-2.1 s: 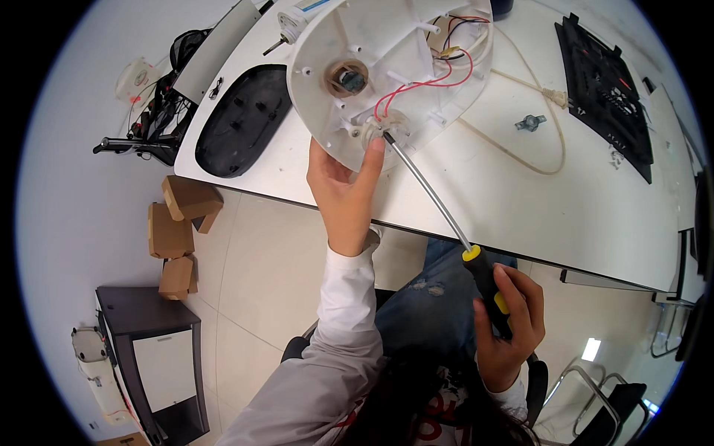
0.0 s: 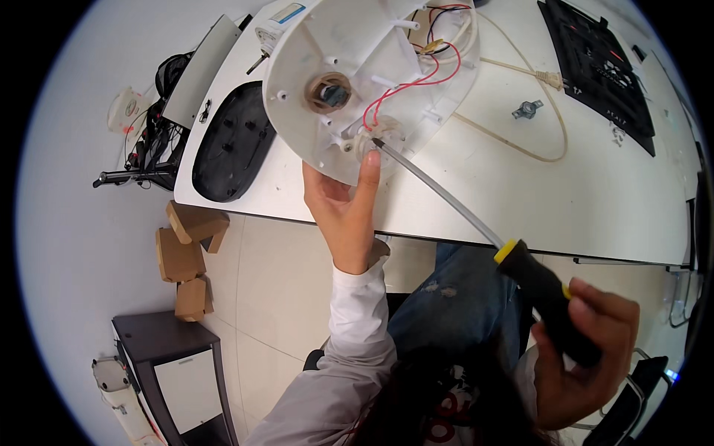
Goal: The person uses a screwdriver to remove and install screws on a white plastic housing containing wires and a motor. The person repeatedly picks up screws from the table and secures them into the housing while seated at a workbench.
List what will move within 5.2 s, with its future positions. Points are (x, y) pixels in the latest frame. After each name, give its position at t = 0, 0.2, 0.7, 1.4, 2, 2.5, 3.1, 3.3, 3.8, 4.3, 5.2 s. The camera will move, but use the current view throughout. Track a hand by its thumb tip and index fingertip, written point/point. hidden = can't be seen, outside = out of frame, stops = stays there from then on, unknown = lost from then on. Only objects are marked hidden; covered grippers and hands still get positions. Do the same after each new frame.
black and yellow screwdriver: (508, 252) (506, 249) (509, 244) (511, 244) (506, 246) (496, 251) (510, 244) (530, 238) (511, 219) (501, 213) (509, 208)
white plastic housing with wires: (371, 80) (370, 84) (368, 85) (371, 82) (371, 80) (373, 77) (374, 77) (370, 77) (370, 76) (365, 70) (364, 63)
left hand: (374, 151)/(336, 127) (373, 152)/(335, 129) (372, 153)/(335, 131) (373, 152)/(336, 129) (372, 153)/(340, 133) (374, 150)/(342, 132) (373, 154)/(335, 128) (362, 152)/(335, 131) (371, 155)/(329, 131) (353, 155)/(322, 133) (348, 154)/(316, 133)
right hand: (518, 340)/(565, 312) (539, 324)/(578, 292) (542, 314)/(588, 284) (534, 315)/(590, 280) (527, 326)/(596, 283) (517, 309)/(549, 274) (536, 302)/(566, 278) (550, 298)/(582, 270) (538, 273)/(563, 243) (529, 262)/(552, 234) (540, 269)/(555, 249)

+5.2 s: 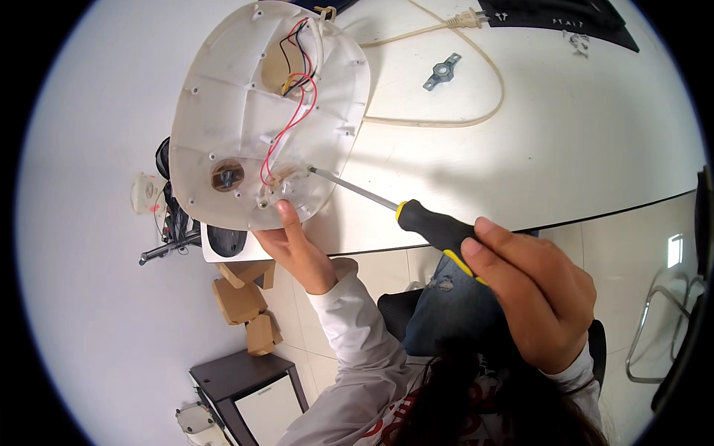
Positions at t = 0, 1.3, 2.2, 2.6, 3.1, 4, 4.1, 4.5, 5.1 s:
black and yellow screwdriver: (404, 212) (395, 227) (401, 222) (396, 230) (403, 222) (385, 196) (390, 201) (407, 198) (397, 208)
left hand: (280, 201)/(261, 189) (281, 200)/(260, 186) (286, 192)/(263, 176) (281, 191)/(258, 177) (281, 198)/(261, 182) (279, 200)/(257, 183) (279, 199)/(258, 185) (280, 196)/(257, 185) (287, 238)/(252, 232)
right hand: (480, 264)/(477, 244) (449, 294)/(494, 255) (445, 269)/(476, 251) (432, 257)/(461, 290) (446, 272)/(461, 247) (452, 223)/(440, 203) (444, 224)/(430, 205) (471, 234)/(472, 208) (474, 267)/(461, 234)

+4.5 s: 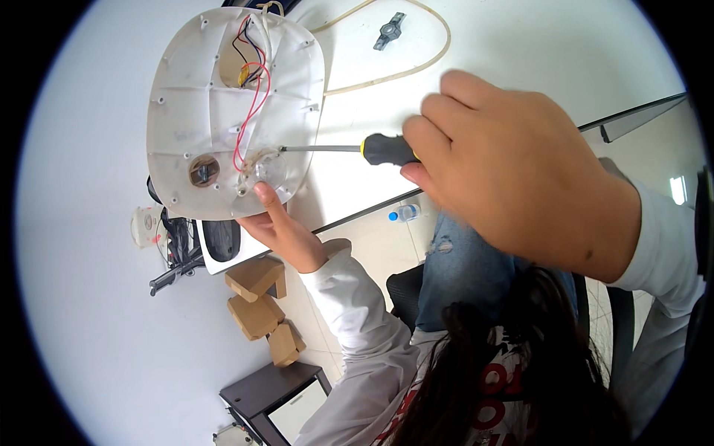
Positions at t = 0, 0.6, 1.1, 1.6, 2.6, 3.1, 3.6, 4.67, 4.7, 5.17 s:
black and yellow screwdriver: (367, 148) (356, 157) (345, 167) (346, 161) (346, 174) (354, 170) (344, 175) (353, 172) (350, 173) (342, 174)
left hand: (257, 185)/(237, 182) (269, 222)/(238, 227) (358, 178)/(394, 132) (327, 209)/(374, 141) (334, 221)/(376, 156) (340, 225)/(358, 165) (337, 225)/(352, 168) (364, 216)/(371, 164) (363, 212)/(371, 162) (359, 222)/(365, 168)
right hand: (443, 173)/(435, 143) (453, 203)/(427, 168) (402, 213)/(366, 187) (461, 217)/(432, 174) (434, 246)/(441, 191) (443, 282)/(458, 175) (434, 282)/(450, 179) (444, 260)/(452, 174) (443, 258)/(451, 173) (438, 274)/(453, 176)

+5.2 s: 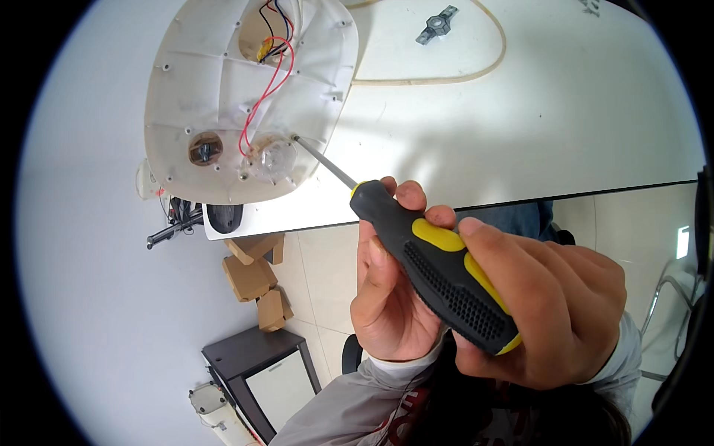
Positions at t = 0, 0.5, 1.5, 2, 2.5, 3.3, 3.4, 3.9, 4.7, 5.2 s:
black and yellow screwdriver: (361, 193) (364, 196) (365, 194) (365, 194) (367, 197) (357, 202) (358, 201) (363, 192) (366, 188) (378, 180)
left hand: (371, 245)/(387, 179) (378, 250)/(388, 175) (382, 257)/(389, 174) (380, 257)/(388, 171) (387, 250)/(390, 175) (346, 261)/(405, 208) (355, 254)/(410, 213) (362, 257)/(412, 190) (353, 249)/(433, 176) (394, 245)/(447, 163)
right hand: (443, 330)/(486, 232) (455, 315)/(483, 229) (448, 317)/(483, 231) (450, 318)/(483, 230) (455, 316)/(480, 231) (440, 286)/(410, 289) (437, 284)/(418, 287) (449, 301)/(452, 287) (456, 301)/(449, 291) (464, 286)/(484, 239)

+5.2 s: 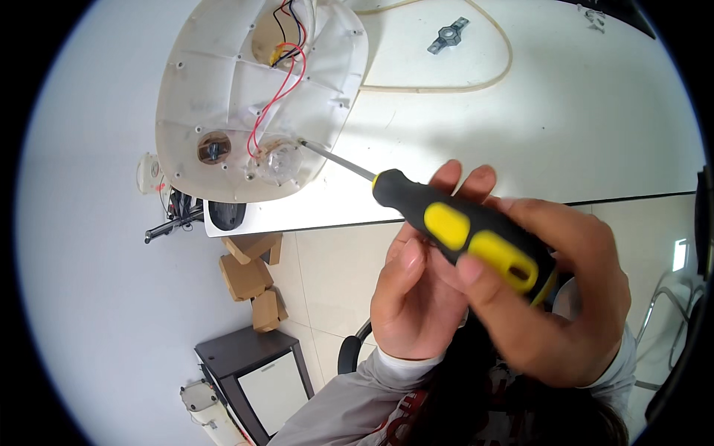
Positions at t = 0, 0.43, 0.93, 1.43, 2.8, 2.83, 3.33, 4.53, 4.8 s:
black and yellow screwdriver: (382, 183) (376, 191) (382, 191) (383, 187) (365, 197) (365, 199) (366, 201) (384, 192) (385, 196)
small metal screw: (301, 142) (301, 142) (301, 142) (301, 142) (291, 142) (289, 144) (286, 145) (265, 148) (256, 160)
left hand: (395, 247)/(449, 170) (393, 244)/(447, 185) (397, 246)/(450, 182) (413, 239)/(439, 172) (354, 228)/(399, 164) (352, 232)/(395, 168) (358, 252)/(389, 177) (325, 194)/(341, 148) (311, 174)/(315, 140)
right hand: (462, 289)/(483, 243) (463, 287)/(452, 256) (469, 276)/(467, 219) (472, 265)/(464, 227) (438, 322)/(456, 257) (438, 330)/(465, 245) (460, 304)/(446, 260) (495, 287)/(451, 272) (478, 296)/(453, 271)

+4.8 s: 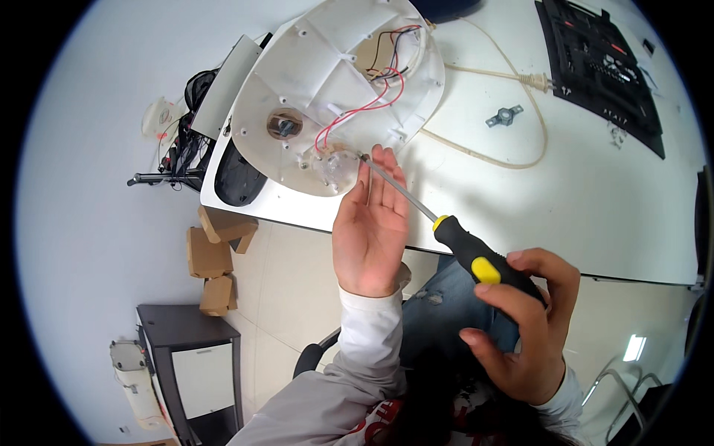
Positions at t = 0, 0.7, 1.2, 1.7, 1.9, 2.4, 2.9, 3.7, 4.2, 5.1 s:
black and yellow screwdriver: (441, 224) (463, 226) (542, 245) hidden hidden (692, 275) (691, 273) (686, 269) stops
small metal screw: (361, 157) (373, 157) (396, 156) hidden hidden hidden hidden hidden hidden hidden
left hand: (360, 184)/(371, 155) (363, 177)/(371, 152) (378, 160)/(386, 142) (559, 140)/(550, 133) (558, 115)/(548, 107) (547, 75)/(540, 71) (559, 76)/(552, 73) (571, 90)/(565, 87) (562, 90)/(564, 86) (559, 90)/(563, 92)
right hand: (484, 316)/(484, 290) (526, 300)/(510, 288) (602, 323)/(615, 306) unknown

